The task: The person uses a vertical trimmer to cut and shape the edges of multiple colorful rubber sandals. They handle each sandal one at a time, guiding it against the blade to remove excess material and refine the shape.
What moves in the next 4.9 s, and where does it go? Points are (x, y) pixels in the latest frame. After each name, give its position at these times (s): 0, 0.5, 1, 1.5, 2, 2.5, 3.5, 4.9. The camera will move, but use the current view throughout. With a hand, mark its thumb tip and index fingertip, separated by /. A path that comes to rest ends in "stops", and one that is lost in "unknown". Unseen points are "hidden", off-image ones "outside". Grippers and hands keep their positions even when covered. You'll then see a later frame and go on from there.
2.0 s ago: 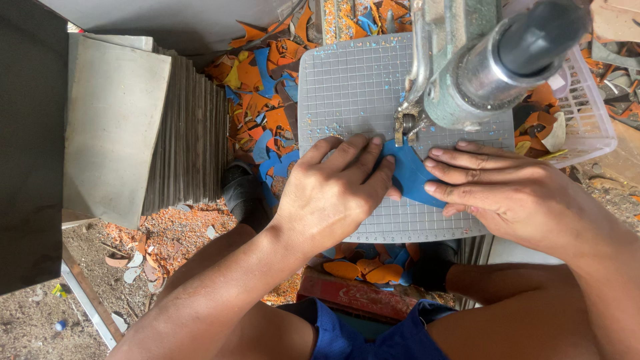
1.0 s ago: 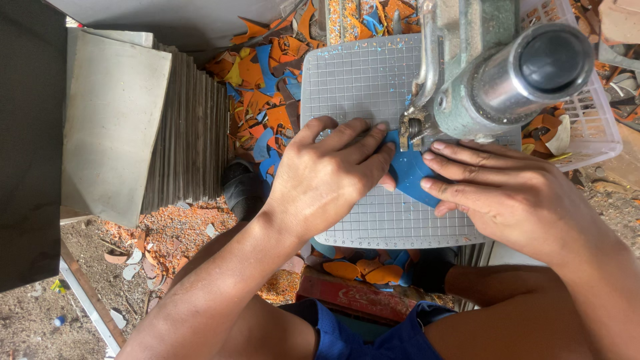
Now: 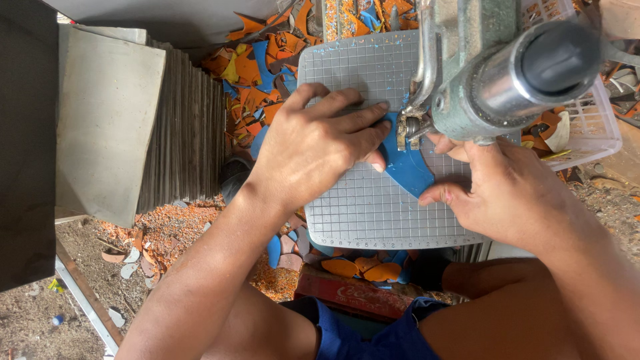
blue rubber sandal piece: (406, 162) (401, 157) (397, 147) (392, 139) (392, 128) (391, 125) (403, 107) (290, 73)
left hand: (379, 164)/(381, 124) (372, 152)/(379, 117) (373, 149)/(384, 109) (372, 140)/(387, 103) (376, 126)/(387, 86) (402, 179)/(376, 140) (385, 160)/(383, 121) (273, 94)/(256, 77)
right hand: (428, 197)/(446, 134) (414, 191)/(444, 128) (404, 189)/(431, 148) (396, 184)/(433, 117) (392, 181)/(433, 135) (421, 177)/(431, 124) (420, 159)/(429, 117) (466, 152)/(462, 142)

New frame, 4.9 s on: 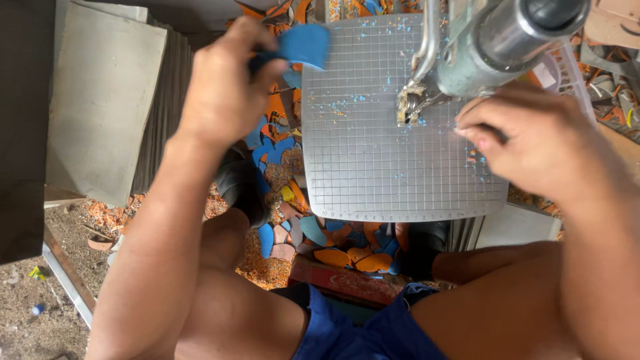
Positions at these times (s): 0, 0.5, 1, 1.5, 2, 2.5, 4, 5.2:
orange rubber sandal piece: (374, 263) (374, 263) (374, 263) (392, 254) (405, 177) (414, 154) (414, 149) (406, 138)
left hand: (280, 68)/(265, 50) (188, 131)/(173, 148) (200, 149)/(199, 130) (252, 139)/(236, 144) (374, 210)/(371, 168) (410, 195)/(387, 149) (424, 186)/(390, 139) (400, 156)/(377, 104)
right hand: (467, 128)/(463, 117) (407, 195)/(403, 188) (369, 232)/(356, 224) (440, 312)/(424, 296) (438, 234)/(429, 202) (462, 195)/(437, 168) (453, 193)/(431, 166) (426, 182)/(427, 141)

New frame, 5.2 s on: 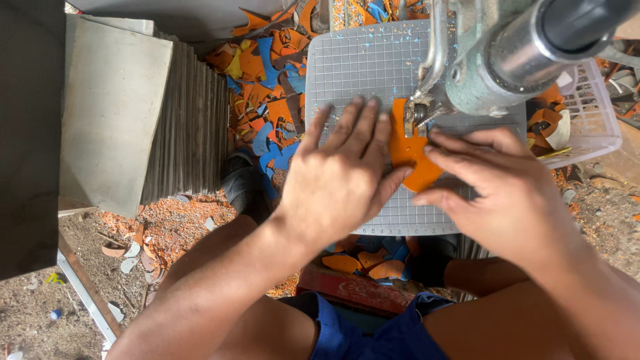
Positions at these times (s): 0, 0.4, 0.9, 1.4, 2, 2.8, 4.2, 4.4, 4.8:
orange rubber sandal piece: (410, 150) (415, 150) (412, 145) (405, 134) (402, 125) (406, 117) (409, 99) (410, 95) (413, 92)
left hand: (404, 169)/(381, 116) (429, 192)/(392, 157) (419, 186)/(389, 150) (402, 177)/(381, 146) (391, 165)/(385, 119) (389, 153)/(389, 108) (398, 144)/(391, 97) (397, 142)/(393, 94) (399, 139)/(396, 92)
right hand: (431, 195)/(432, 153) (453, 170)/(449, 131) (438, 174)/(470, 111) (427, 175)/(460, 114) (414, 163)/(453, 135) (414, 158)/(453, 160) (433, 153)/(455, 133) (433, 147)/(449, 122) (436, 143)/(449, 109)

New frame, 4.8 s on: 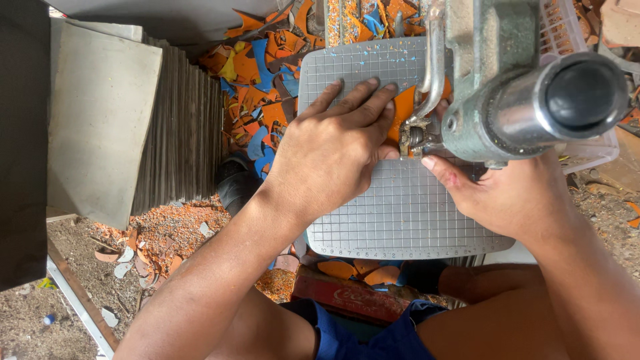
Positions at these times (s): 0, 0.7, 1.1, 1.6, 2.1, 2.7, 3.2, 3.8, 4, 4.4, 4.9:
orange rubber sandal piece: (404, 108) (406, 71) (328, 87) (267, 119) (222, 142) stops
brown rubber sandal piece: hidden hidden hidden hidden hidden (417, 291) (394, 225) (404, 211) (418, 217) (384, 212) (393, 202)
left hand: (390, 157)/(387, 111) (389, 121)/(386, 87) (321, 129)/(292, 95) (215, 180)/(201, 177) (213, 196)/(202, 168) (273, 186)/(270, 168) (364, 252)/(365, 220) (395, 246)/(376, 204) (390, 243)/(376, 186) (386, 269)/(378, 239) (388, 232)/(370, 199)
right hand: (427, 161)/(440, 128) (432, 143)/(448, 111) (470, 115)/(469, 72) (431, 218)/(425, 195) (347, 261)/(351, 254) (472, 269)/(461, 270) (447, 208)/(428, 190) (410, 262)/(419, 218) (431, 264)/(426, 219) (430, 236)/(438, 227) (420, 261)/(413, 226)

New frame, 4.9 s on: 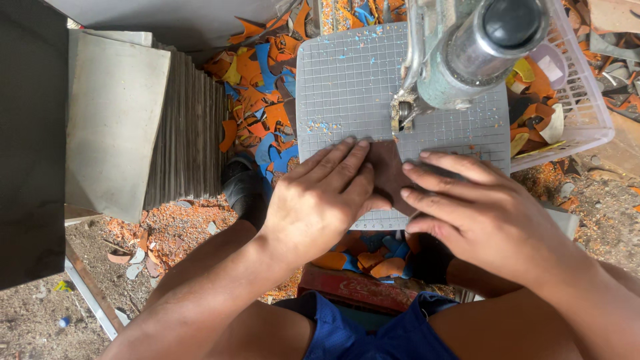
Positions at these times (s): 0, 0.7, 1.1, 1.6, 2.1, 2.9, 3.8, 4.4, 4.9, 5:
brown rubber sandal piece: (388, 174) (403, 165) (404, 162) (400, 156) (397, 149) (392, 138) (388, 131) (385, 126) (389, 122) (387, 118)
left hand: (384, 203)/(365, 172) (388, 185)/(375, 167) (386, 177)/(374, 162) (388, 172)/(370, 152) (378, 161)/(367, 142) (373, 147)/(366, 120) (371, 156)/(351, 106) (411, 174)/(374, 146) (407, 170)/(375, 136) (406, 167)/(373, 133)
right hand: (415, 231)/(407, 197) (437, 211)/(428, 189) (431, 205)/(424, 181) (434, 202)/(418, 174) (422, 193)/(411, 172) (402, 178)/(406, 156) (416, 174)/(430, 133) (418, 172)/(425, 116) (424, 164)/(434, 121) (433, 155)/(434, 121)

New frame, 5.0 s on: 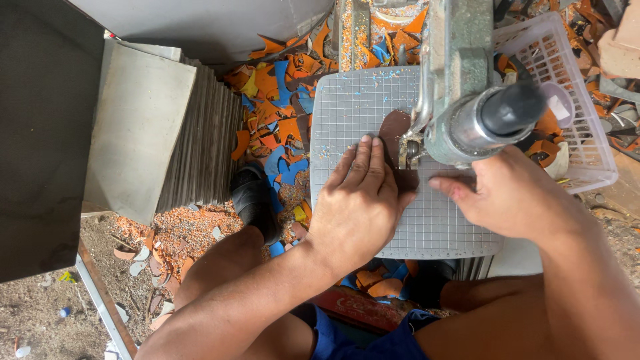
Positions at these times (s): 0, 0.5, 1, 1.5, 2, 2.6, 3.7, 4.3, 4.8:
brown rubber sandal piece: (396, 149) (396, 141) (399, 139) (402, 132) (401, 124) (404, 114) (271, 169) stops
left hand: (410, 197)/(382, 162) (410, 191)/(381, 154) (403, 188)/(384, 153) (398, 179)/(386, 140) (394, 170)/(391, 134) (392, 160)/(403, 111) (326, 257)/(330, 243) (354, 292)/(358, 278) (361, 234)/(382, 205)
right hand: (436, 187)/(440, 155) (444, 172)/(447, 153) (446, 167)/(453, 157) (445, 163)/(446, 152) (442, 159)/(442, 147) (440, 158)/(447, 149) (492, 143)/(513, 117) (526, 139)/(547, 117) (470, 212)/(470, 188)

